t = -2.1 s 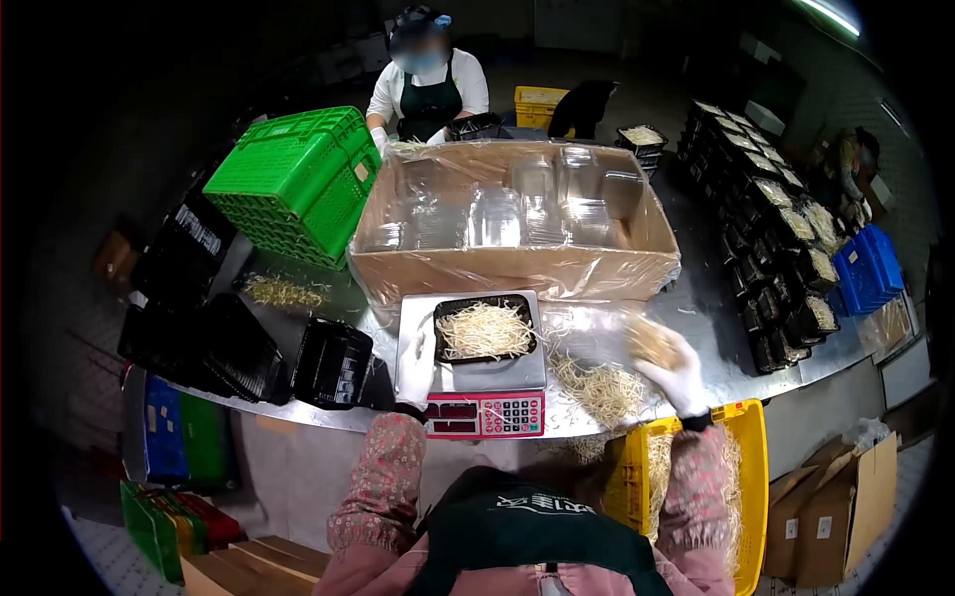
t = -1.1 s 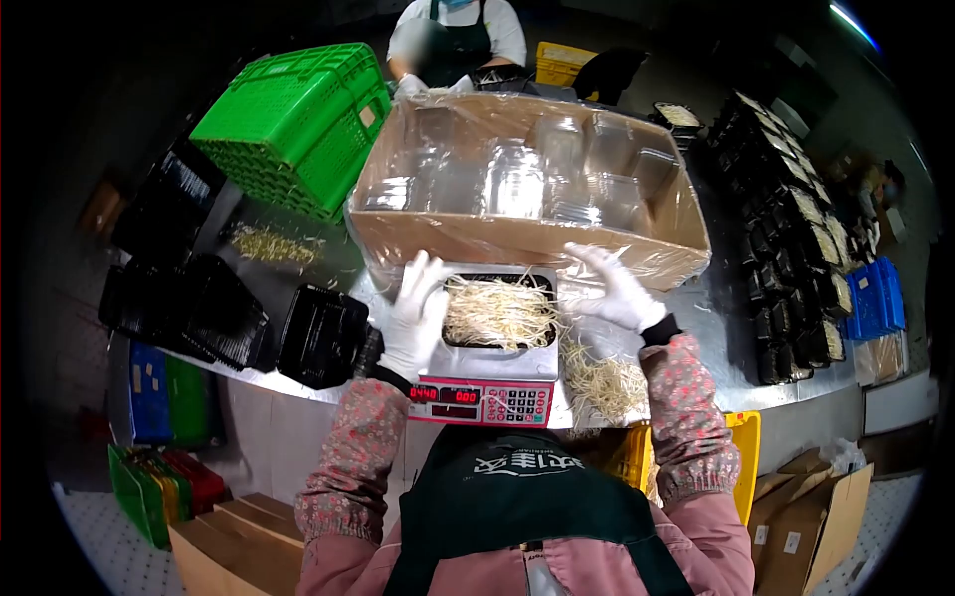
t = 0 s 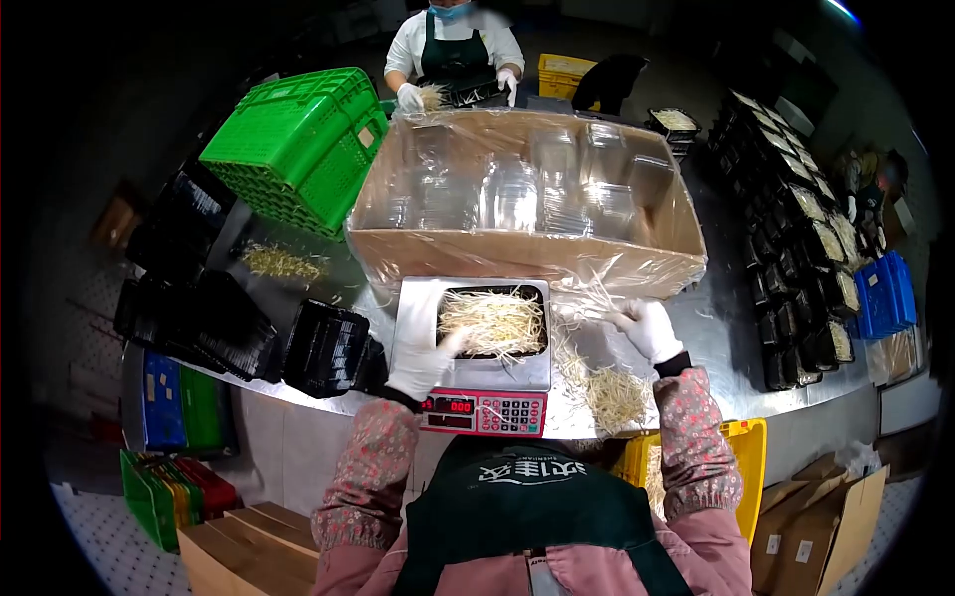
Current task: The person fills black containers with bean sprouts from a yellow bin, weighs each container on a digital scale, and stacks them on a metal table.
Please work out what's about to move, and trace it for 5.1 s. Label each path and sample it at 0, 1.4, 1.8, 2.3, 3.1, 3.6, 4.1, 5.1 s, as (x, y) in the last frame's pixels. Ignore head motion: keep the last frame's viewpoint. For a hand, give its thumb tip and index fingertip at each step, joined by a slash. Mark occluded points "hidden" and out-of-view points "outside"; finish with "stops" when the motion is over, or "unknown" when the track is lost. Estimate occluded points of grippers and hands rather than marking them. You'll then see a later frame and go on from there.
black plastic tray: (492, 320) (517, 324) (497, 324) (497, 324) (494, 320) (432, 348) (488, 322) (486, 323)
left hand: (461, 330)/(440, 288) (436, 327)/(420, 298) (486, 396)/(472, 363) (578, 434)/(588, 396) (508, 348)/(497, 309) (451, 381)/(431, 323) (508, 348)/(493, 295) (474, 309)/(478, 293)
right hand: (610, 324)/(616, 318) (559, 330)/(564, 326) (538, 313)/(545, 309) (573, 287)/(576, 288) (492, 311)/(508, 283) (493, 315)/(486, 287) (573, 201)/(579, 184) (603, 230)/(605, 222)

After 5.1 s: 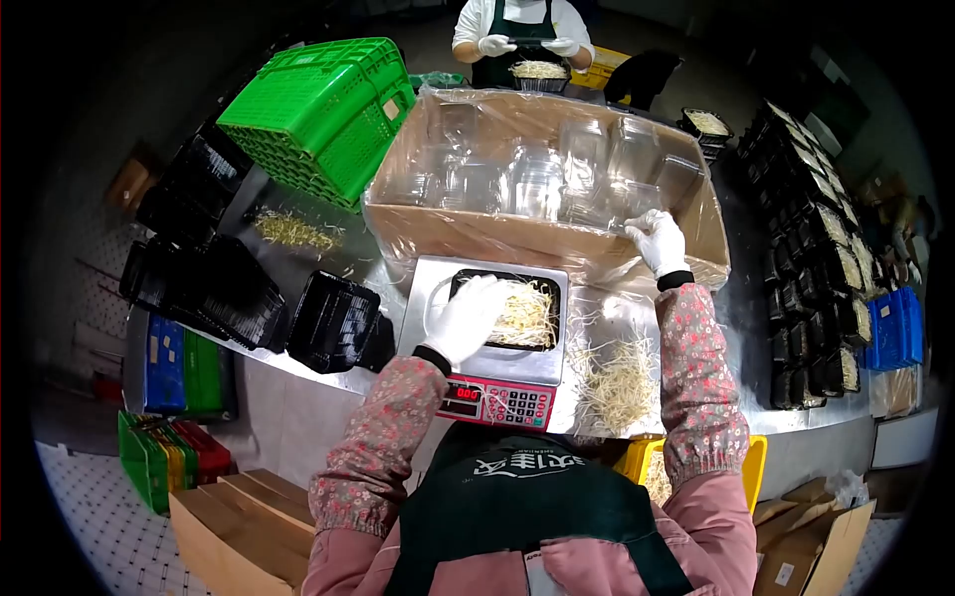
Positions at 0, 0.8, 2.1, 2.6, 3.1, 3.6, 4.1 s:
black plastic tray: (504, 310) (504, 310) (501, 314) (501, 315) (501, 308) (504, 319) (835, 354)
clear plastic lid: (633, 206) (570, 265) (501, 310) (502, 312) (502, 305) (508, 316) (838, 352)
left hand: (491, 295)/(497, 279) (443, 264)/(444, 231) (457, 285)/(463, 279) (453, 341)/(451, 338) (476, 337)/(491, 354) (491, 342)/(500, 360) (592, 355)/(597, 361)
right hand: (629, 227)/(632, 220) (589, 239)/(590, 234) (545, 286)/(544, 289) (551, 341)/(559, 338) (528, 290)/(548, 290) (529, 302)/(535, 285) (837, 382)/(835, 377)

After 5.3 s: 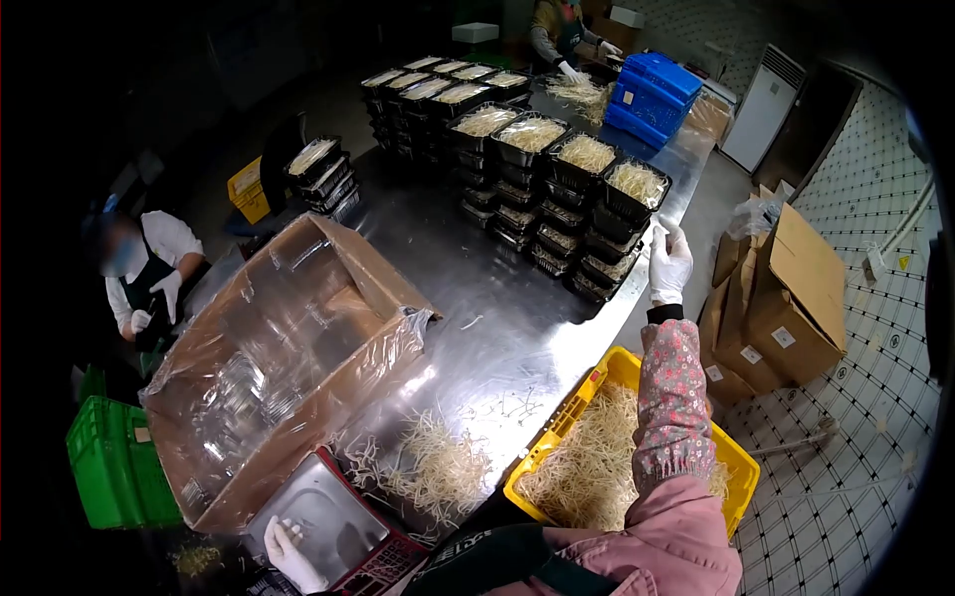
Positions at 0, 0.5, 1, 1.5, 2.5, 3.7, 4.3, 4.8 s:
black plastic tray: hidden hidden hidden hidden hidden (214, 586) (445, 418) (451, 419)
left hand: (277, 524)/(277, 514) (414, 194)/(392, 160) (554, 153)/(542, 128) (544, 149)/(527, 126) (342, 387)/(340, 366) (232, 588)/(230, 592) (478, 459)/(487, 426) (604, 494)/(627, 458)
right hand: (654, 227)/(659, 215) (633, 148)/(644, 128) (603, 192)/(612, 171) (591, 184)/(601, 164) (553, 426)/(551, 406) (484, 495)/(487, 484) (591, 547)/(613, 524) (624, 507)/(661, 462)

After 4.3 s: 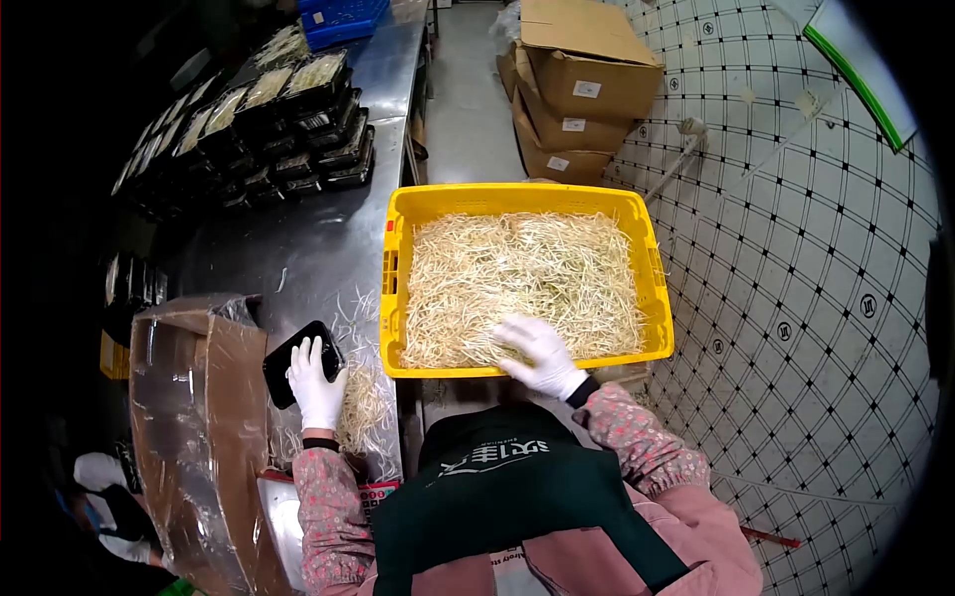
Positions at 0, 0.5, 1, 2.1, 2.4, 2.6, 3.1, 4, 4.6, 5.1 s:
left hand: (345, 373)/(323, 341) (481, 317)/(475, 272) (478, 286)/(459, 263) (442, 275)/(423, 253) (478, 364)/(461, 318) (484, 356)/(469, 291) (465, 362)/(447, 295) (475, 352)/(480, 285) (458, 301)/(463, 274) (455, 328)/(462, 292)
right hand: (501, 371)/(496, 334) (514, 315)/(510, 251) (484, 286)/(493, 260) (463, 254)/(466, 241) (520, 363)/(498, 307) (511, 345)/(489, 291) (510, 351)/(494, 283) (539, 324)/(545, 249) (560, 277)/(560, 250) (519, 261)/(537, 224)

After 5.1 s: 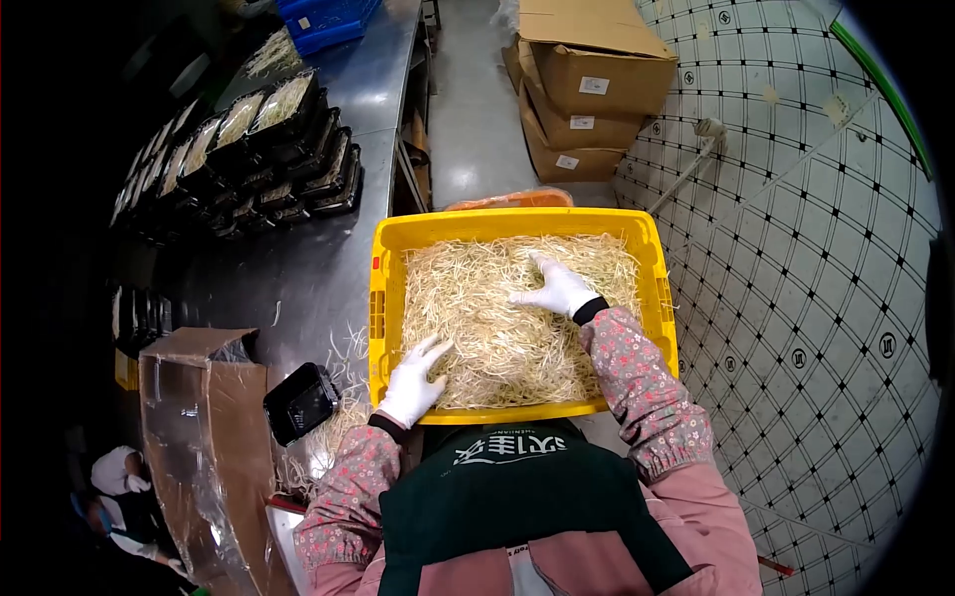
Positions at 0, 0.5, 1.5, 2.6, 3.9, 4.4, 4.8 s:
black plastic tray: (301, 402) (301, 402) (296, 447) (298, 562) (296, 563) (293, 556) (293, 566)
large handful of bean sprouts: hidden (480, 334) (470, 321) (296, 558) (299, 557) (288, 545) (294, 567)
left hand: (443, 377)/(449, 341) (263, 421)/(243, 428) (267, 483)/(260, 473) (307, 572)/(284, 572) (315, 553)/(273, 556) (303, 546)/(273, 545) (304, 584)/(283, 587)
right hand: (510, 305)/(533, 257) (483, 379)/(470, 318) (469, 360)/(449, 298) (290, 564)/(262, 562) (281, 567)/(261, 543) (307, 572)/(309, 561) (259, 560)/(257, 554)

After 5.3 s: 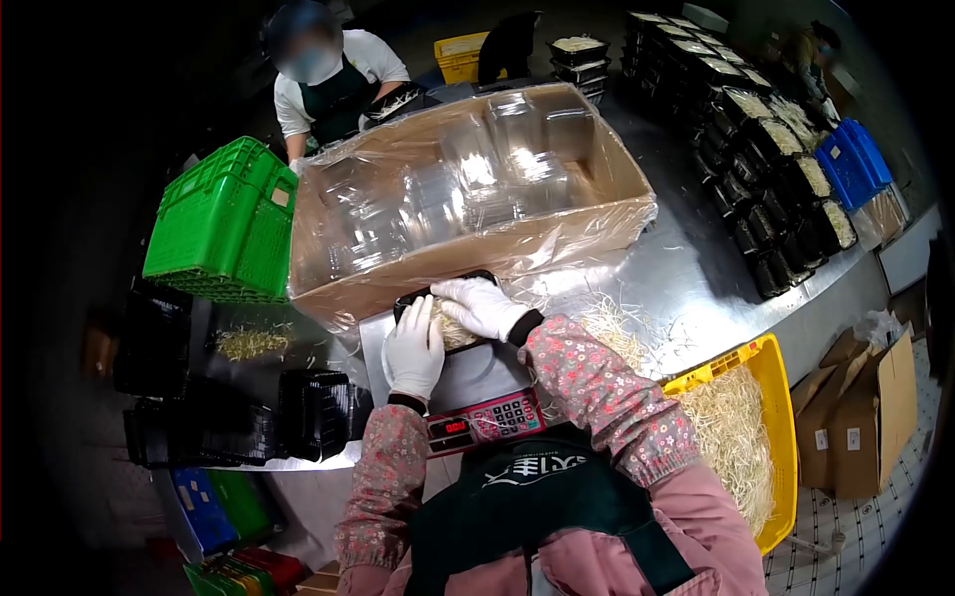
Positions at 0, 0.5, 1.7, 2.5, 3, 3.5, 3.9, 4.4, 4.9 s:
handful of bean sprouts: (616, 337) (607, 354) (615, 325) (612, 321) (605, 326) (598, 313) (436, 313) (460, 310) (443, 317)
left hand: (437, 324)/(429, 299) (587, 419)/(601, 347) (598, 353)/(602, 298) (583, 355)/(583, 329) (572, 420)/(572, 398) (450, 370)/(441, 346) (402, 311)/(385, 284) (440, 319)/(432, 293) (369, 305)/(364, 286)
right hand: (448, 305)/(444, 291) (606, 399)/(610, 325) (625, 357)/(630, 298) (629, 334)/(632, 299) (614, 331)/(619, 314) (614, 310)/(613, 291) (458, 309)/(435, 280) (496, 295)/(494, 279) (597, 307)/(599, 299)

